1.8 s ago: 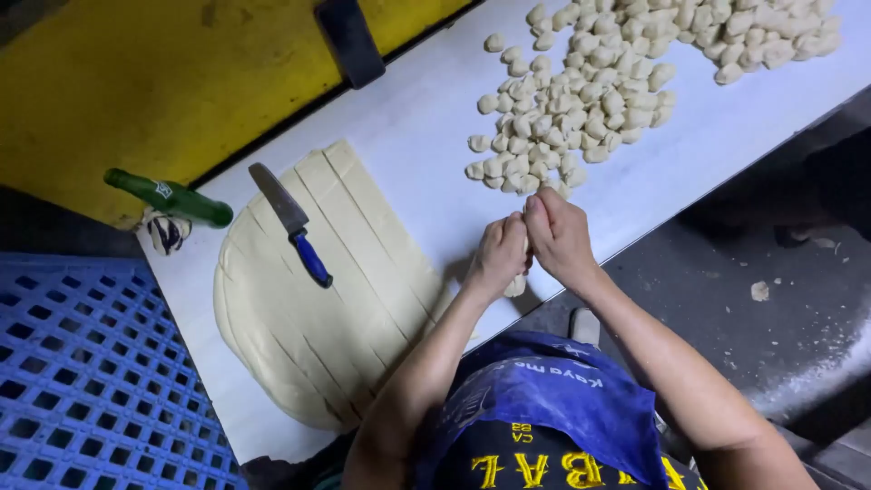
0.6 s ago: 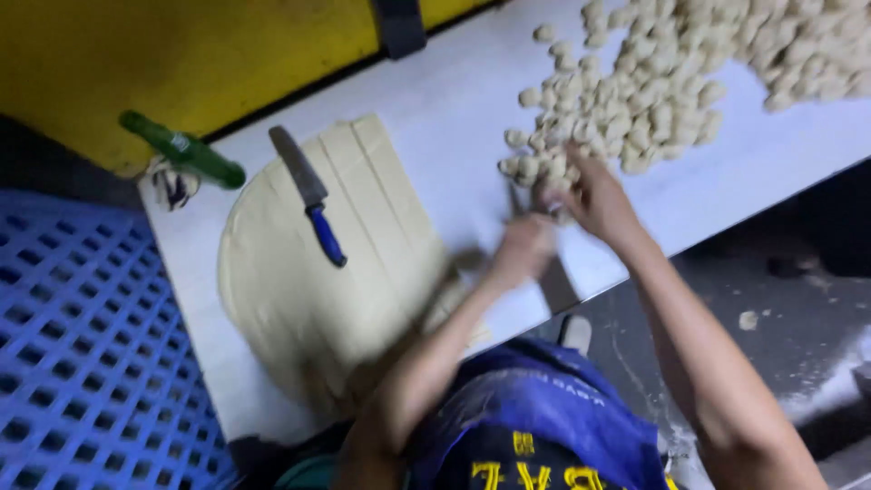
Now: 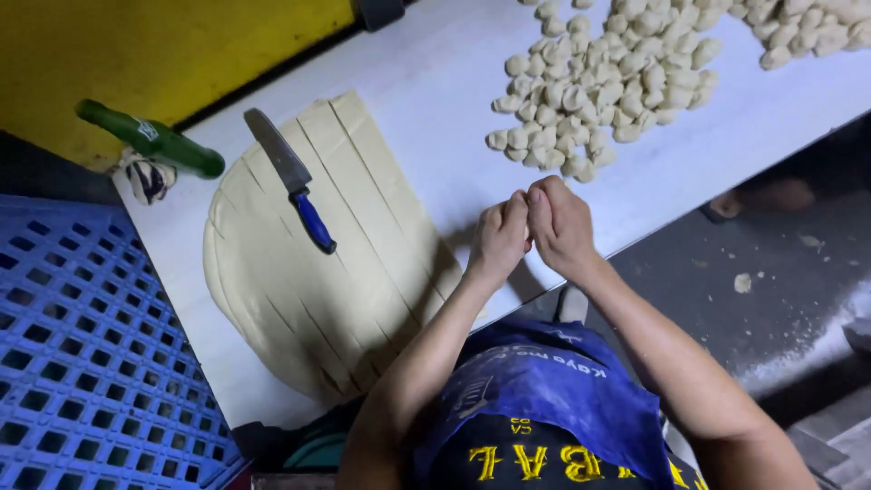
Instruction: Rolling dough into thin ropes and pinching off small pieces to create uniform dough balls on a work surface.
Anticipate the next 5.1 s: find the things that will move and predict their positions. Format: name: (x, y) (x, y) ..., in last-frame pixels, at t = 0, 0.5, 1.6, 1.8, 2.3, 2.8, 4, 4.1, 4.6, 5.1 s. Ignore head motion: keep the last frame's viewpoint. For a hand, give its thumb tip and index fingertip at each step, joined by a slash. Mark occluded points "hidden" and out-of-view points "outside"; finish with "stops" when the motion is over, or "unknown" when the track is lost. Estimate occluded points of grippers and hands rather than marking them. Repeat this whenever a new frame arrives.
short piece of dough rope: (525, 229) (515, 209) (492, 221) (493, 224) (521, 239) hidden hidden hidden hidden hidden
left hand: (519, 189)/(526, 238) (503, 176)/(519, 188) (473, 193)/(482, 189) (477, 203)/(499, 223) (493, 213)/(525, 251) (562, 203)/(577, 251) (585, 206)/(570, 181) (581, 192)/(567, 176) (546, 164)/(545, 155) (542, 234)/(536, 233)
right hand: (538, 192)/(529, 199) (511, 230)/(513, 179) (498, 235)/(504, 178) (485, 236)/(493, 208) (530, 215)/(527, 221) (593, 214)/(585, 225) (589, 183)/(593, 158) (583, 179)/(591, 156) (653, 76)/(660, 66) (534, 203)/(525, 203)

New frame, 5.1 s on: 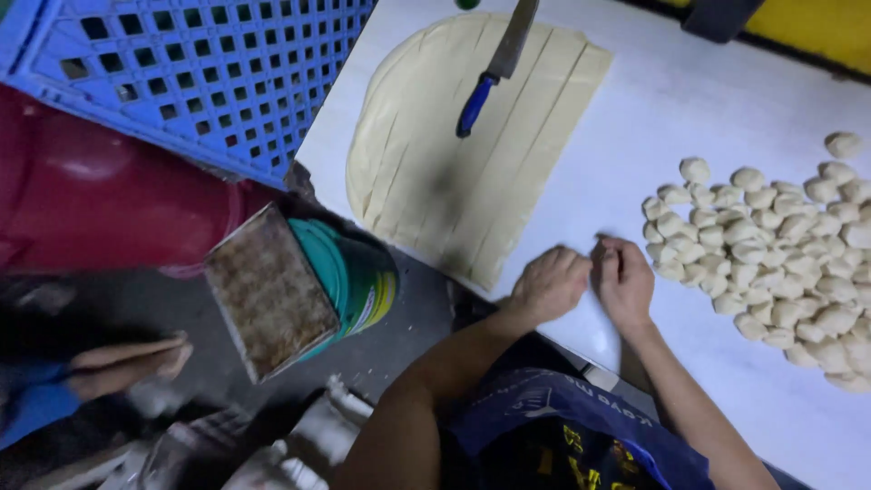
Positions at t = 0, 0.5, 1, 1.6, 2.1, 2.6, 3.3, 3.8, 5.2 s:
blue-handled knife: (498, 67) (502, 70) (578, 122) (580, 261) (564, 225) (565, 113) (529, 192) (437, 344) (480, 200)
left hand: (585, 277)/(582, 270) (460, 232)/(466, 224) (341, 146)/(339, 137) (361, 175)/(349, 153) (357, 177)/(338, 139) (352, 161)/(343, 138) (348, 164)/(337, 137) (348, 179)/(342, 157) (342, 163)/(338, 142)
right hand: (608, 248)/(603, 242) (450, 106)/(471, 73) (524, 164)/(546, 144) (552, 271)/(549, 281) (526, 226)/(560, 208) (538, 105)/(565, 69) (495, 199)/(527, 159) (407, 350)/(440, 306) (444, 211)/(479, 167)

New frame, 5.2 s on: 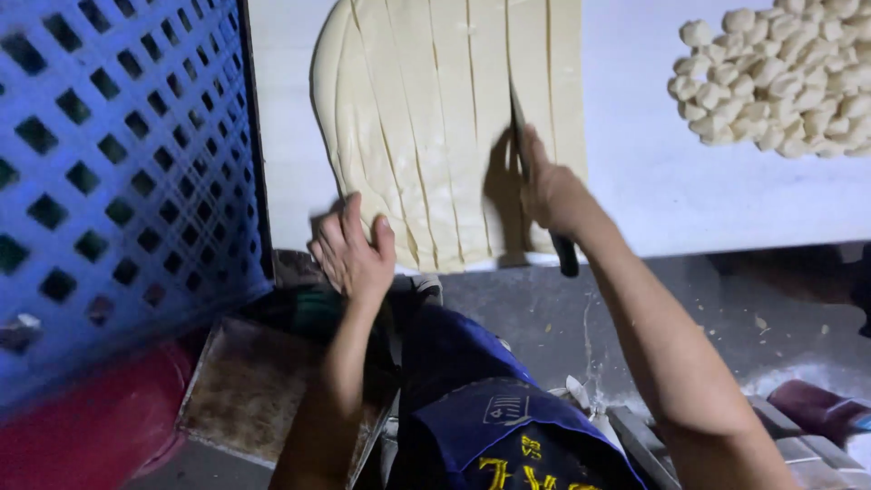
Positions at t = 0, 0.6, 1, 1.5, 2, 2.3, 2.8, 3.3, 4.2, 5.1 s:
blue-handled knife: (531, 166) (595, 305) (491, 57) (479, 25) (514, 297) (551, 344) (441, 54) (440, 72) (497, 290) (391, 54)
left hand: (385, 218)/(358, 196) (391, 236)/(365, 215) (374, 222)/(349, 198) (370, 209)/(347, 188) (389, 242)/(363, 220) (388, 243)/(360, 223) (365, 225)/(342, 202) (363, 224)/(342, 200) (387, 248)/(361, 225) (356, 231)/(340, 206)
right hand: (526, 200)/(535, 130) (590, 347)/(594, 271) (494, 83)/(496, 10) (477, 30)/(479, 3) (510, 323)/(507, 258) (550, 385)/(546, 307) (444, 74)/outside (437, 85)/(436, 12) (500, 322)/(492, 244) (387, 71)/outside

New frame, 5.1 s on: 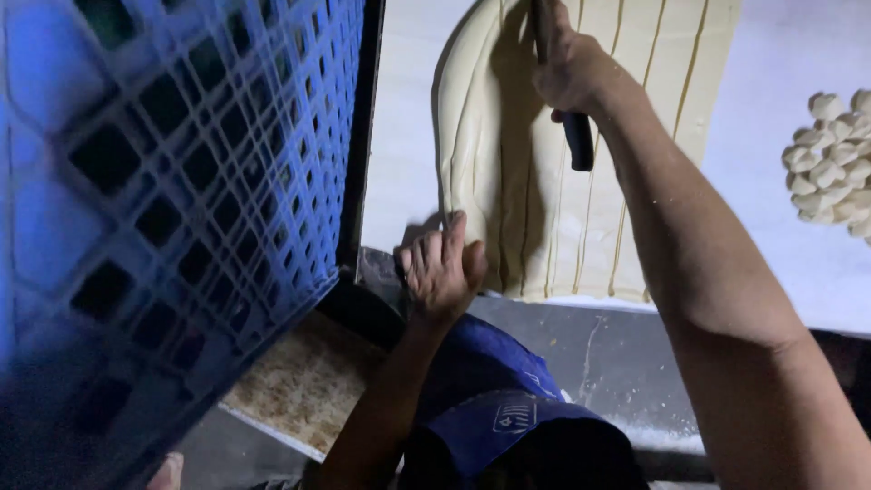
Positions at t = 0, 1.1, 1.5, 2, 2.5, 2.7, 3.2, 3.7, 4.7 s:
blue-handled knife: (554, 61) (540, 222) (520, 67) (511, 247) (550, 314) (518, 198) (483, 103) (502, 301) (610, 151)
left hand: (481, 246)/(461, 213) (492, 262)/(469, 233) (472, 246)/(455, 217) (481, 260)/(464, 239) (465, 260)/(454, 239) (451, 191)/(433, 163) (460, 151)/(449, 133) (452, 155)/(459, 140) (703, 281)/(648, 169)
right hand: (547, 79)/outside (561, 300)/(575, 219) (510, 85)/(510, 27) (503, 320)/(515, 240) (573, 410)/(575, 328) (531, 269)/(536, 184) (469, 117)/(473, 42) (513, 359)/(511, 279) (622, 344)/(629, 304)

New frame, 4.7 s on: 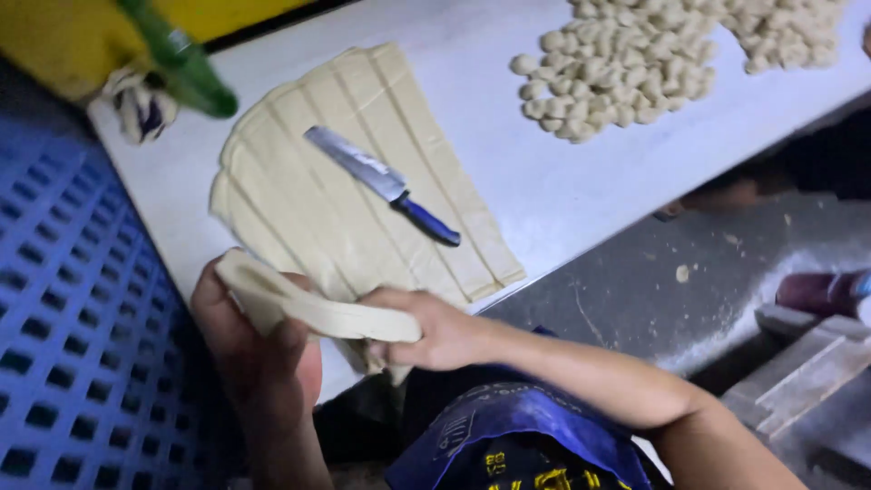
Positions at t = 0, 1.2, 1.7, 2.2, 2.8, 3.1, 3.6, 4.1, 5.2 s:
long dough strip: (316, 310) (601, 170) (591, 162) (628, 178) (613, 177) (593, 184) (622, 155) (630, 183) (620, 175)
left hand: (317, 312)/(247, 258) (564, 190)/(552, 163) (599, 171)/(577, 151) (629, 187)/(616, 147) (631, 172)/(612, 148) (633, 192)/(615, 174) (612, 139)/(599, 125) (600, 188)/(584, 161) (594, 181)/(575, 158)
right hand: (372, 367)/(365, 332) (611, 191)/(611, 150) (584, 179)/(589, 148) (641, 196)/(628, 159) (636, 191)/(624, 157) (635, 190)/(627, 164) (626, 150)/(620, 131) (685, 191)/(671, 164) (664, 179)/(654, 148)

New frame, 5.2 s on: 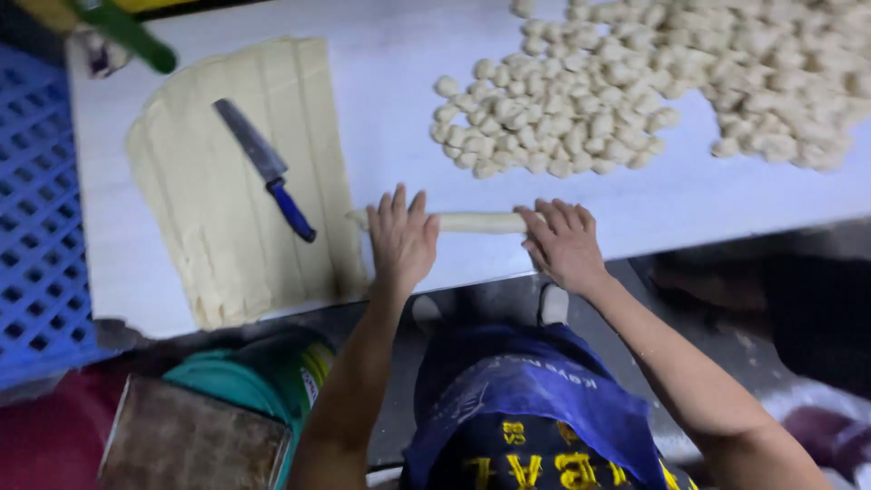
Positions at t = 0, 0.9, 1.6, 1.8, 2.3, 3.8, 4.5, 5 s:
long dough strip: (474, 222) (472, 246) (478, 226) (427, 220) (383, 219) (400, 223) (399, 218) (422, 231)
left hand: (436, 219)/(424, 192) (529, 274)/(519, 217) (481, 189)/(492, 224) (442, 189)/(451, 224) (428, 185)/(442, 232) (449, 180)/(452, 208) (446, 166)/(456, 194) (439, 152)/(459, 165)
right hand: (529, 241)/(524, 207) (539, 255)/(542, 241) (498, 199)/(493, 171) (445, 213)/(443, 179) (428, 204)/(438, 192) (464, 154)/(470, 170) (455, 158)/(457, 162) (434, 194)/(430, 164)

